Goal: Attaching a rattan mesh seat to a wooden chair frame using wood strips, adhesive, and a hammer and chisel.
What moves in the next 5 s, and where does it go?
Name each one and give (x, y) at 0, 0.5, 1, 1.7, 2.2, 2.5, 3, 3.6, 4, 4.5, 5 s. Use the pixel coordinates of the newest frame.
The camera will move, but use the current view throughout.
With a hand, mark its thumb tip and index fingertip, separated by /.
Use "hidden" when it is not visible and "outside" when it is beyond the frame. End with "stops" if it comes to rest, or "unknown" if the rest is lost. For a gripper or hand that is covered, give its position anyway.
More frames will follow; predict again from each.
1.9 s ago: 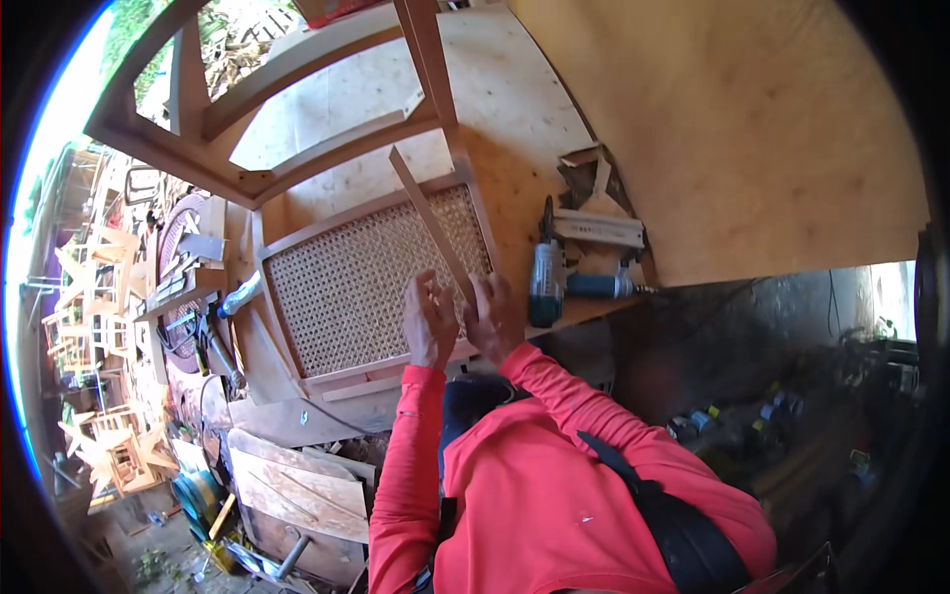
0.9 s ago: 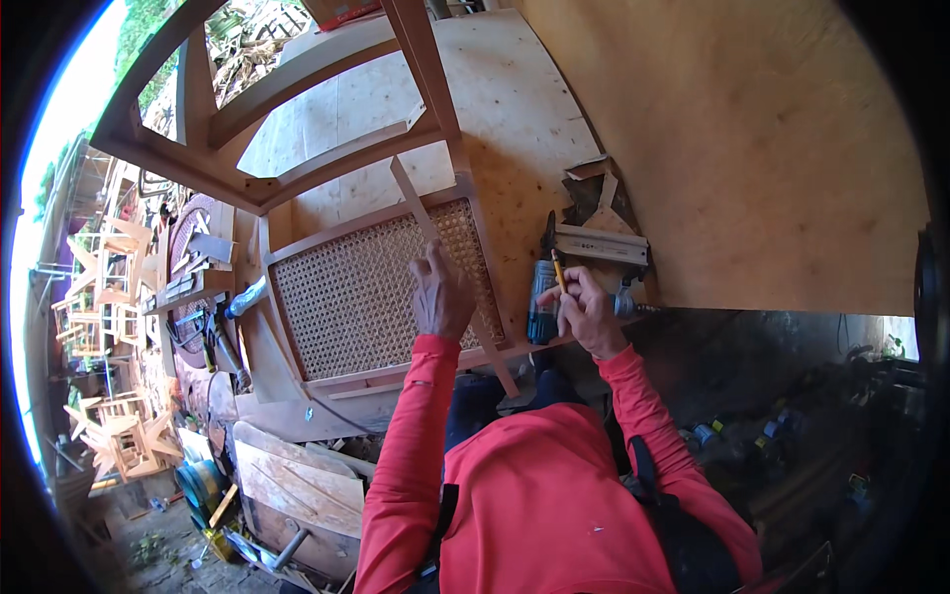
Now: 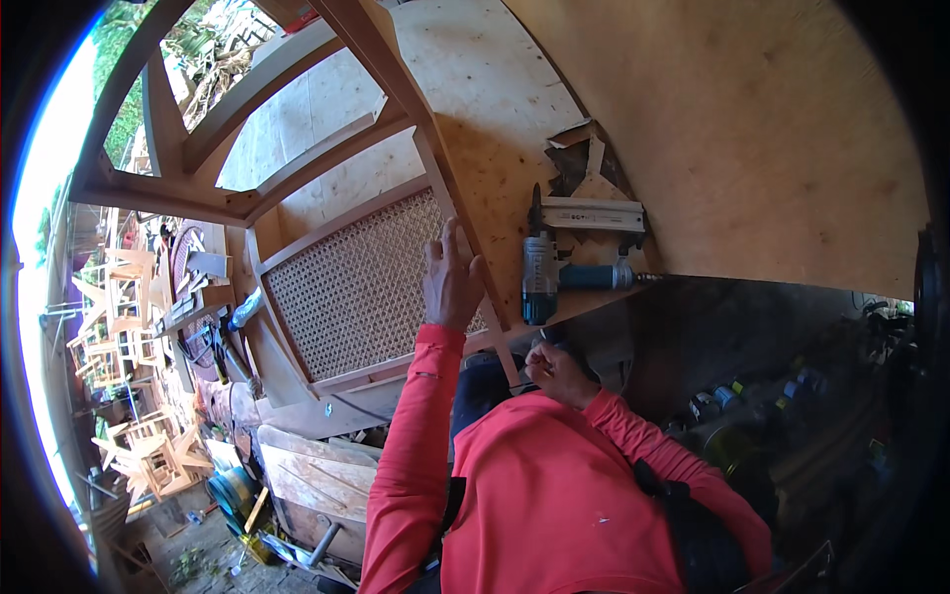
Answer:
yellow pencil: (531, 365) (527, 366) (525, 366) (525, 366) hidden hidden hidden hidden (525, 364) (543, 332) (484, 172)
right hand: (526, 368)/(524, 358) (516, 377)/(516, 368) (514, 377)/(516, 371) (515, 377)/(516, 373) (516, 377)/(520, 373) (515, 376)/(519, 369) (518, 375)/(526, 370) (516, 375)/(522, 370) (517, 377)/(520, 372) (538, 339)/(536, 344) (479, 171)/(475, 169)

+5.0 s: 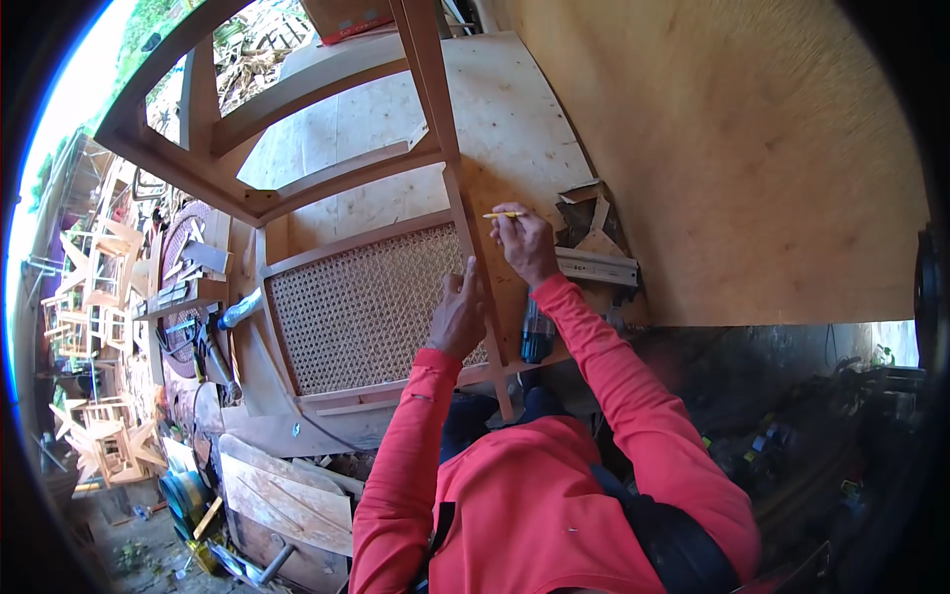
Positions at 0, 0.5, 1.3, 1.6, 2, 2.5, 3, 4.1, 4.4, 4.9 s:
long thin wood strip: (478, 290) (480, 289) (480, 287) (481, 290) (481, 292) (483, 292) (480, 290) (477, 276) (325, 321) (312, 323)
yellow pencil: (503, 215) (486, 212) (511, 275) (518, 351) (516, 366) (517, 371) (525, 345) hidden hidden hidden
left hand: (478, 306)/(469, 256) (479, 308)/(469, 258) (477, 310)/(467, 256) (483, 317)/(468, 255) (484, 316)/(469, 254) (484, 315)/(470, 253) (508, 379)/(504, 356) (359, 436)/(353, 420) (351, 423)/(354, 419) (339, 425)/(344, 424)
right hand: (499, 213)/(495, 211) (482, 213)/(479, 210) (511, 276)/(507, 270) (516, 356)/(514, 349) (513, 371)/(511, 363) (516, 371)/(512, 366) (517, 351)/(515, 357) (474, 296)/(478, 284) (328, 334)/(328, 327) (303, 313)/(296, 273)

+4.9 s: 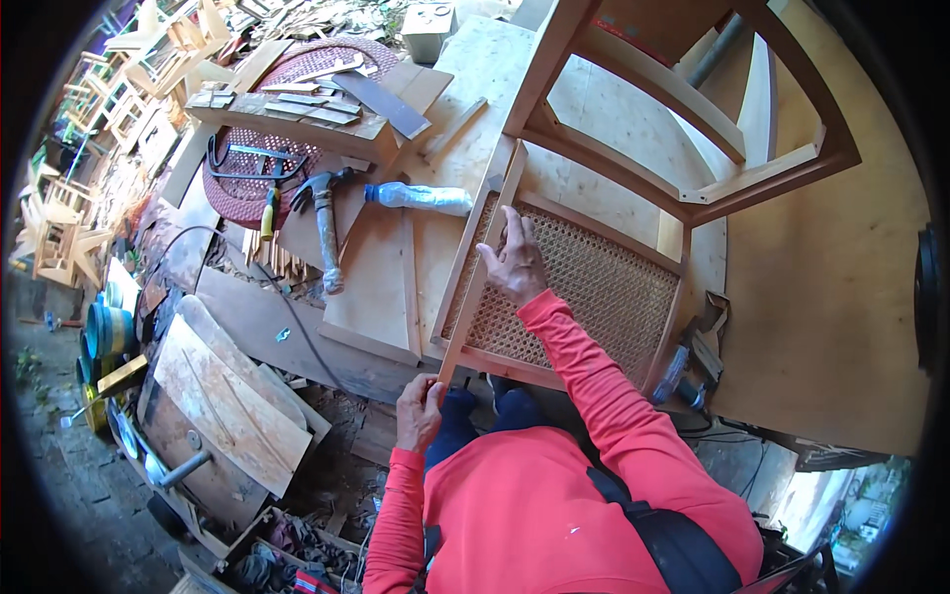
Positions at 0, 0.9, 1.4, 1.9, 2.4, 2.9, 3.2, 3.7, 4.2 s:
yellow pencil: hidden hidden hidden hidden hidden (410, 351) (431, 339) stops
left hand: (435, 381)/(437, 382) (445, 371)/(445, 357) (438, 370)/(439, 357) (438, 369)/(440, 360) (434, 371)/(435, 362) (407, 351)/(408, 344) (424, 350)/(424, 338) stops
right hand: (482, 248)/(506, 206) (483, 261)/(501, 198) (479, 272)/(501, 202) (478, 270)/(501, 199) (477, 275)/(501, 205) (477, 266)/(500, 202) stops

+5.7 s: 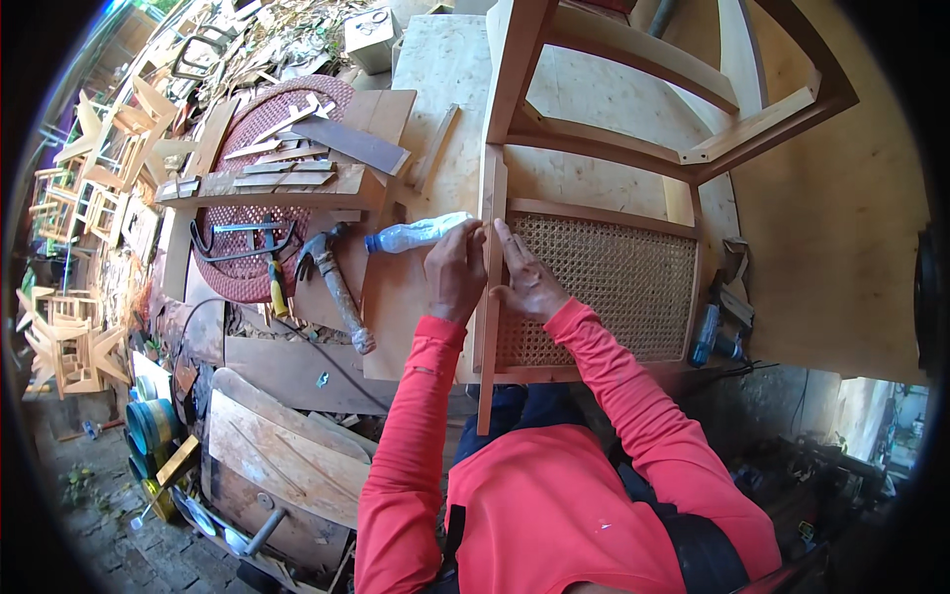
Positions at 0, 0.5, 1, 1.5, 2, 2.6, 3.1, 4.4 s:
long thin wood strip: (493, 294) (489, 283) (316, 337) (428, 332) (390, 298) (436, 129) (430, 129) (432, 141)
left hand: (480, 232)/(477, 222) (473, 374)/(457, 359) (363, 382)/(370, 375) (423, 439)/(406, 426) (416, 411)/(396, 397) (431, 167)/(419, 151) (433, 172)/(423, 156) (245, 271)/(243, 279)
right hand: (491, 289)/(502, 217) (481, 260)/(495, 216) (416, 308)/(411, 277) (535, 326)/(532, 313) (519, 326)/(517, 314) (603, 365)/(605, 356) (597, 353)/(597, 343) (559, 356)/(555, 348)

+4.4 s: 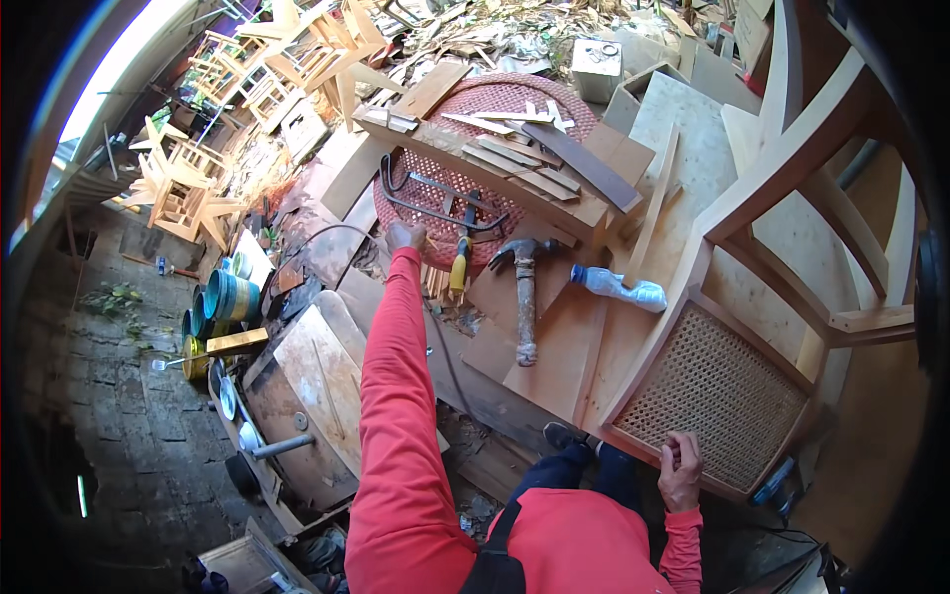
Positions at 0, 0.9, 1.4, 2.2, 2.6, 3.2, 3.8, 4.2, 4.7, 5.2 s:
chisel with yellow and black handle: (462, 257) (417, 301) (651, 408) (780, 344) (779, 313) (760, 302) (754, 303) (748, 305) (729, 297) (737, 299)
claw hammer: (525, 296) (525, 296) (525, 296) (559, 361) (566, 393) (545, 378) (567, 380) (573, 385) (636, 359) (745, 316)
left hand: (418, 225)/(411, 230) (413, 321)/(400, 301) (526, 290)/(503, 283) (563, 382)/(559, 385) (571, 414)/(564, 399) (550, 397)/(544, 391) (571, 402)/(562, 390) (577, 408)/(568, 387) (623, 381)/(623, 363) (707, 353)/(708, 327)
right hand: (668, 446)/(669, 438) (591, 402)/(595, 371) (644, 418)/(652, 399) (754, 337)/(759, 328) (748, 318)/(752, 312) (721, 308)/(724, 300) (703, 304)/(704, 299) (698, 305)/(703, 300) (691, 302)/(695, 299) (690, 296)/(695, 291)

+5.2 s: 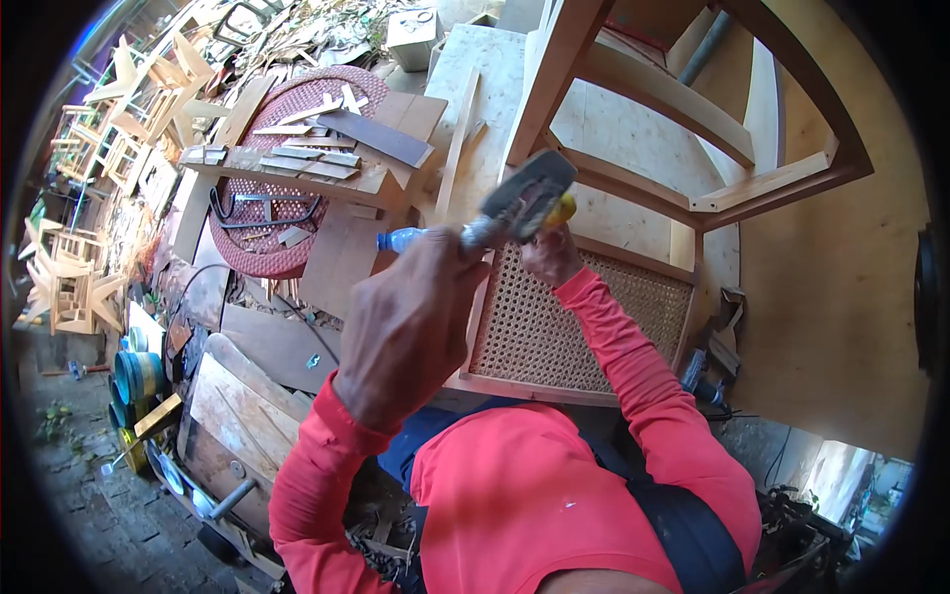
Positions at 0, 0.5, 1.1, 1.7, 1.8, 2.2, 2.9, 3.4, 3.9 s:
chisel with yellow and black handle: (558, 211) (594, 216) (577, 237) (572, 237) (572, 237) (570, 235) (540, 219) (555, 223) (570, 230)
claw hammer: (497, 223) (380, 304) (406, 325) (409, 327) (412, 328) (417, 331) (426, 240) (523, 218) (390, 280)
left hand: (475, 276)/(461, 249) (387, 335)/(388, 332) (414, 349)/(412, 343) (417, 352)/(415, 344) (418, 352)/(417, 343) (423, 354)/(422, 344) (413, 293)/(408, 237) (487, 276)/(472, 257) (391, 314)/(392, 307)
right hand: (507, 224)/(511, 218) (528, 229)/(529, 226) (519, 241)/(519, 226) (517, 242)/(517, 227) (517, 240)/(517, 227) (515, 241)/(518, 226) (505, 240)/(509, 225) (506, 239)/(506, 233) (519, 242)/(518, 227)

